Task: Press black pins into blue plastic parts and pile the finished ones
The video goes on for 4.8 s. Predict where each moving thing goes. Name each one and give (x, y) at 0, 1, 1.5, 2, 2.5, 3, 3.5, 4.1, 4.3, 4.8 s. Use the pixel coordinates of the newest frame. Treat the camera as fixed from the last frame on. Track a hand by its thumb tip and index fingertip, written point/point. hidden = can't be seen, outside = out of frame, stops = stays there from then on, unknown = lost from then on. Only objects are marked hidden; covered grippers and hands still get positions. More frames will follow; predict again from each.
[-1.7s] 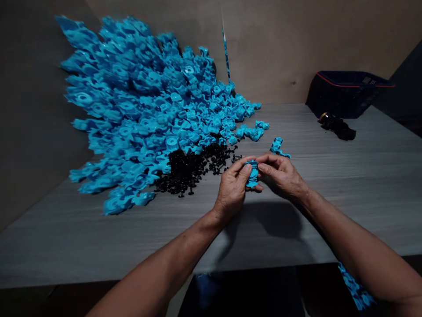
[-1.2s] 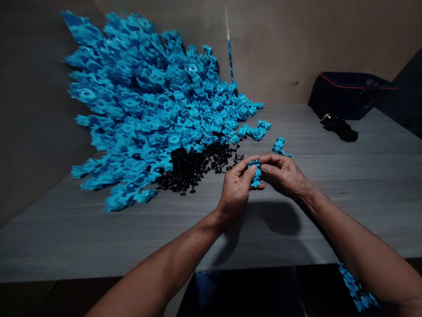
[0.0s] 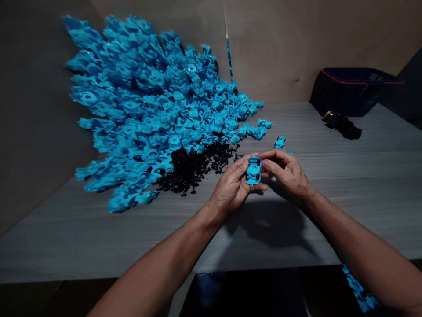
blue plastic part: (254, 171) (278, 157) (294, 150) stops
blue plastic part: hidden (248, 175) (245, 165) (224, 159) (234, 164) (242, 166) (243, 165) (250, 167) (252, 167) (254, 170)
black pin: hidden hidden hidden hidden (261, 164) (268, 162) (271, 163) (255, 168) (256, 169) hidden
left hand: (252, 160)/(259, 157) (233, 149)/(231, 141) (246, 169)/(247, 160) (235, 158)/(232, 154) (246, 158)/(241, 160) (252, 162)/(244, 159) (250, 166)/(245, 160) (260, 170)/(253, 158) (262, 171)/(256, 160) (263, 172)/(256, 157)
right hand: (260, 164)/(257, 160) (275, 163)/(273, 147) (266, 165)/(262, 159) (245, 169)/(245, 172) (263, 169)/(262, 171) (271, 161)/(268, 162) (274, 166)/(274, 164) (255, 171)/(256, 170) (256, 171)/(256, 173) (260, 168)/(260, 172)

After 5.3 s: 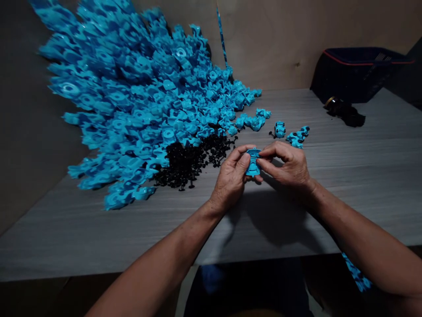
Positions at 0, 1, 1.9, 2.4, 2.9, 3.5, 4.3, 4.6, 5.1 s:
blue plastic part: (253, 162) (254, 163) (246, 160) (251, 162) (257, 174) (250, 169) (253, 162) (253, 164) (255, 165)
black pin: (272, 135) (272, 135) (272, 135) (269, 134) (273, 146) (270, 151) hidden hidden hidden
left hand: (254, 154)/(255, 149) (256, 156)/(257, 152) (253, 157)/(247, 148) (253, 165)/(247, 157) (256, 178)/(257, 171) (254, 164)/(247, 158) (260, 161)/(256, 146) (262, 162)/(258, 147) (262, 163)/(258, 151)
right hand: (258, 159)/(260, 161) (257, 161)/(255, 156) (274, 137)/(275, 137) (272, 148)/(269, 135) (273, 152)/(270, 154) (274, 150)/(271, 154) (257, 162)/(252, 167) (257, 165)/(253, 171) (258, 162)/(255, 168)

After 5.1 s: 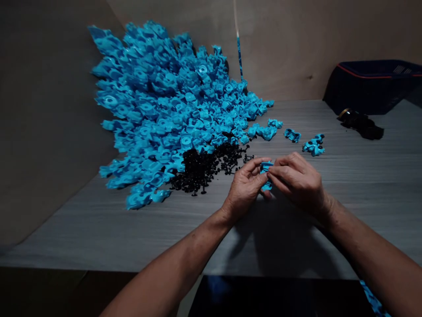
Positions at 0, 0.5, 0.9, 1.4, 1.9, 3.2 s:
blue plastic part: (266, 174) (264, 173) (262, 170) (263, 174) (259, 166) (332, 171)
left hand: (274, 173)/(271, 161) (264, 164)/(266, 159) (264, 166)/(266, 158) (265, 167)/(268, 162) (258, 159)/(256, 152) (289, 128)/(288, 116)
right hand: (271, 172)/(267, 177) (271, 170)/(269, 164) (271, 170)/(268, 162) (269, 170)/(271, 166) (271, 171)/(267, 172) (256, 184)/(255, 185)

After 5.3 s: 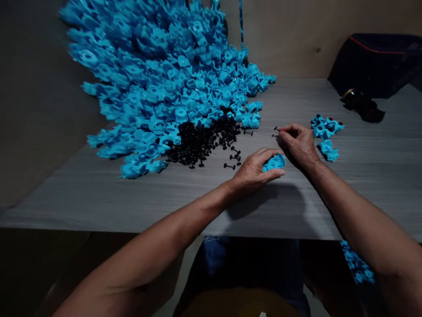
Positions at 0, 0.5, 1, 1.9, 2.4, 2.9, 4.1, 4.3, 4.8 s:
blue plastic part: (274, 163) (249, 138) (258, 147) (258, 144) (259, 146) (257, 145) (258, 143) (255, 145) (202, 117)
black pin: (278, 129) (269, 131) (264, 134) hidden hidden hidden hidden hidden hidden
left hand: (286, 174)/(284, 157) (265, 143)/(252, 134) (267, 148)/(259, 138) (268, 149)/(263, 134) (261, 138)/(263, 134) (258, 138)/(260, 133) (268, 148)/(266, 130) (265, 149)/(260, 131) (193, 104)/(193, 117)
right hand: (279, 133)/(278, 133) (269, 135)/(273, 137) (269, 138)/(271, 134) (266, 144)/(264, 150) (266, 143)/(265, 145) (263, 144)/(262, 137) (267, 136)/(266, 135) (264, 140)/(266, 144) (248, 142)/(241, 133)

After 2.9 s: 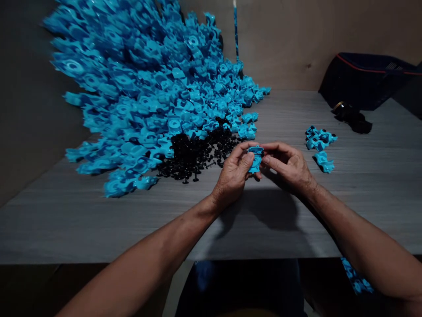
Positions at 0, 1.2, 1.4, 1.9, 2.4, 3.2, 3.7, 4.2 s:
blue plastic part: (255, 160) (256, 157) (252, 159) (197, 132) (249, 176) (236, 150) (251, 152) (258, 158)
black pin: hidden hidden hidden hidden hidden hidden (270, 156) (261, 155)
left hand: (256, 154)/(257, 147) (266, 163)/(263, 143) (263, 163)/(257, 145) (188, 119)/(188, 131) (245, 182)/(247, 180) (242, 155)/(239, 150) (262, 149)/(256, 147) (267, 157)/(260, 144)
right hand: (261, 159)/(260, 151) (265, 152)/(263, 149) (261, 154)/(264, 158) (245, 156)/(237, 146) (236, 160)/(232, 146) (268, 151)/(266, 154) (273, 154)/(270, 158) (264, 155)/(264, 158)

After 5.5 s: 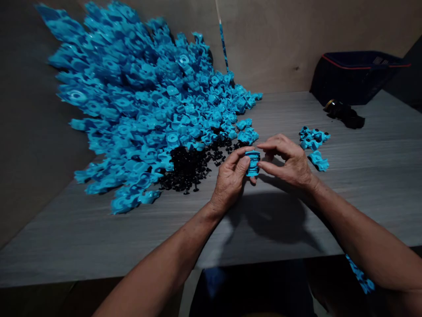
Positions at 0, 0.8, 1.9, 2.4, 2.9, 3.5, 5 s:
blue plastic part: (253, 163) (252, 166) (293, 142) stops
blue plastic part: hidden (249, 138) (249, 138) (255, 139) (232, 143) (242, 161) (246, 165)
black pin: hidden hidden (252, 152) (248, 166) (264, 154) (252, 162) hidden
left hand: (252, 157)/(255, 151) (252, 156)/(254, 150) (245, 167)/(249, 154) (251, 143)/(256, 133) (238, 134)/(231, 134) (257, 164)/(242, 155) (257, 166)/(251, 149)
right hand: (258, 162)/(254, 150) (257, 159)/(257, 156) (257, 161)/(253, 160) (251, 169)/(247, 169) (265, 160)/(264, 156) (259, 166)/(254, 168) (258, 162)/(257, 165)

